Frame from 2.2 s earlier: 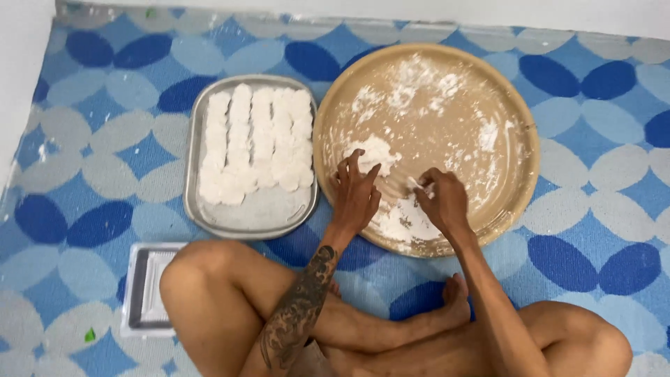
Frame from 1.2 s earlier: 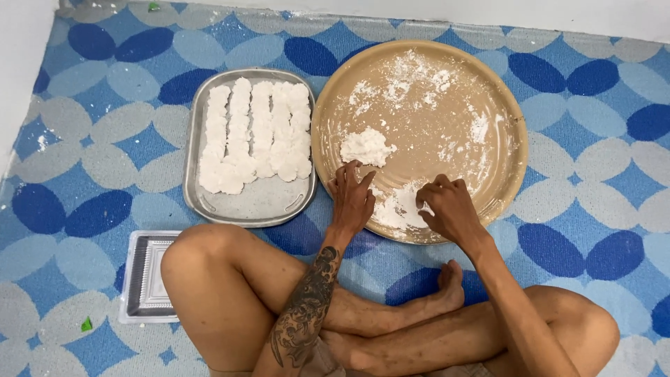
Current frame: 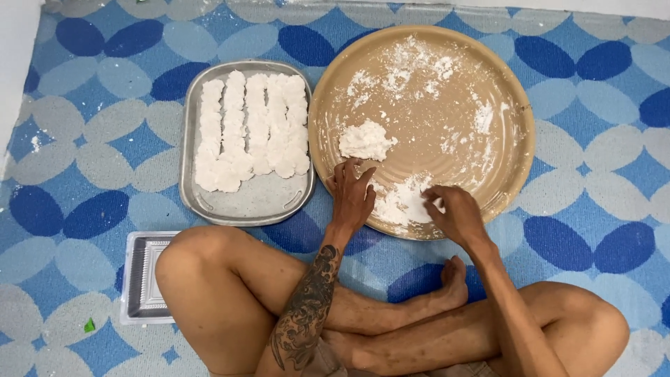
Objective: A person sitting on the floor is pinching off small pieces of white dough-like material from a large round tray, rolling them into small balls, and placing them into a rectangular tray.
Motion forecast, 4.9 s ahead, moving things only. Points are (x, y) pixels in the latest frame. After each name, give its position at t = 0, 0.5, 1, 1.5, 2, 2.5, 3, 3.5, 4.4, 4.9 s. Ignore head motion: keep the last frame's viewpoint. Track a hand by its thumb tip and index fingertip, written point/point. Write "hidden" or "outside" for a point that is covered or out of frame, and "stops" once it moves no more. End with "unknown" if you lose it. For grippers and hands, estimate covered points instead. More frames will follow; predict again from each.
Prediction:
small white dough piece: (435, 204) (439, 208) (407, 188) (388, 179) (407, 188) (387, 177) (386, 176) (385, 175) (378, 186) (375, 186)
left hand: (370, 188)/(374, 172) (373, 190)/(376, 175) (404, 191)/(402, 190) (389, 180)/(384, 180) (406, 195)/(403, 189) (389, 178)/(383, 177) (387, 176)/(383, 177) (386, 176)/(381, 175) (385, 186)/(382, 173) (381, 187)/(383, 176)
right hand: (428, 208)/(428, 199) (433, 216)/(438, 206) (410, 200)/(413, 199) (407, 223)/(413, 207) (408, 200)/(414, 198) (421, 218)/(415, 203) (416, 225)/(410, 213) (403, 210)/(409, 186) (424, 221)/(417, 214) (410, 218)/(403, 218)

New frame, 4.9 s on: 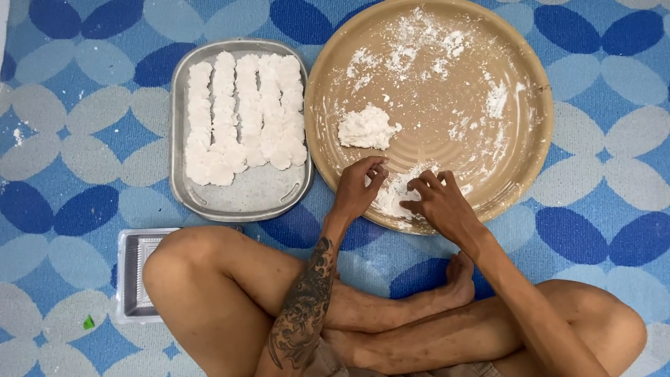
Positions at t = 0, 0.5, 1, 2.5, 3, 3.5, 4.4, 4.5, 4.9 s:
small white dough piece: (379, 174) (380, 173) (378, 171) (406, 172) (402, 173) (403, 174) (404, 171) (405, 168) (400, 166)
left hand: (386, 175)/(389, 162) (385, 173)/(388, 161) (385, 172)/(388, 161) (399, 170)/(398, 169) (400, 172)/(397, 171) (401, 169)/(398, 165) (405, 176)/(400, 172) (405, 176)/(400, 173) (399, 172)/(398, 170)
right hand: (416, 206)/(409, 206) (413, 205)/(403, 198) (437, 204)/(429, 198) (408, 181)/(412, 178) (404, 182)/(407, 180) (400, 184)/(404, 183) (409, 179)/(411, 176) (411, 174)/(413, 172) (404, 178)/(407, 177)

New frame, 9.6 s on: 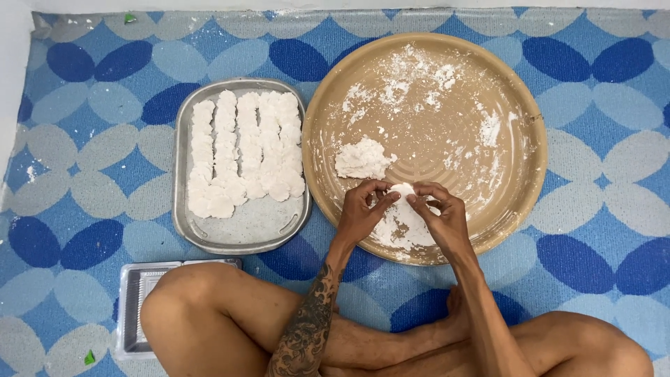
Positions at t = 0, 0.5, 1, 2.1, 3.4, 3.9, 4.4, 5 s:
small white dough piece: (402, 192) (397, 190) (398, 191) (397, 195) (377, 215) (398, 190) (405, 190) (409, 189)
left hand: (398, 196)/(395, 191) (396, 197)/(392, 191) (397, 193)/(393, 190) (393, 196)/(392, 189) (372, 182)/(372, 176) (392, 193)/(389, 190) (405, 192)/(399, 188) (410, 188)/(406, 185)
right hand: (406, 198)/(409, 196) (403, 200)/(408, 191) (403, 202)/(406, 201) (405, 200)/(407, 196) (378, 224)/(385, 205) (402, 205)/(415, 180) (413, 195)/(414, 195) (410, 198)/(410, 196)

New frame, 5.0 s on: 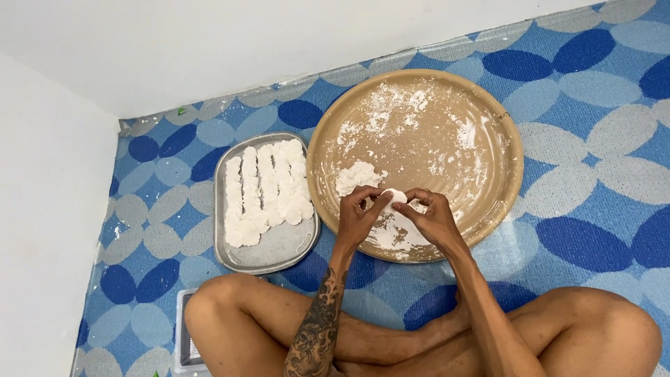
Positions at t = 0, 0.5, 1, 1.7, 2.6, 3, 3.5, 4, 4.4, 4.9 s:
small white dough piece: (394, 199) (395, 194) (392, 194) (387, 189) (391, 193) (399, 196) (412, 199) (345, 167) (266, 215) (271, 209)
left hand: (392, 196)/(389, 195) (392, 200)/(390, 198) (389, 201)/(379, 187) (387, 198)/(383, 196) (386, 196)/(386, 196) (393, 200)/(388, 190) (368, 208)/(365, 197) (377, 217)/(376, 206) (350, 209)/(350, 205) (318, 207)/(324, 214)
right hand: (397, 207)/(397, 206) (398, 207)/(400, 208) (395, 207)/(398, 208) (396, 204)/(398, 205) (397, 206)/(398, 205) (406, 203)/(412, 199) (417, 204)/(423, 200) (341, 172)/(352, 162) (270, 213)/(275, 210) (270, 206)/(275, 202)

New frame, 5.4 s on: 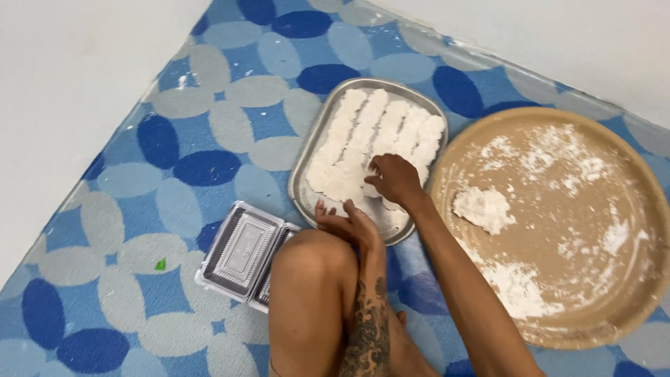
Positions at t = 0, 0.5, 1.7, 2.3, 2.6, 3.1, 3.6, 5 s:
large white dough lump: (483, 208) (478, 212) (483, 238) (489, 233) (487, 232) (482, 230) (472, 210) (472, 210)
small white dough piece: hidden hidden hidden hidden (512, 227) (550, 238) (510, 250) (510, 248)
left hand: (353, 204)/(324, 204) (459, 212)/(457, 193) (483, 252)/(491, 224) (484, 247)/(492, 223) (483, 245)/(491, 224) (478, 237)/(489, 216) (490, 251)/(499, 243) (493, 248)/(500, 237)
right hand: (369, 182)/(373, 172) (492, 212)/(492, 196) (485, 239)/(490, 232) (503, 233)/(504, 228) (510, 230)/(512, 227) (550, 238)/(554, 234) (512, 258)/(514, 251) (509, 256)/(514, 251)

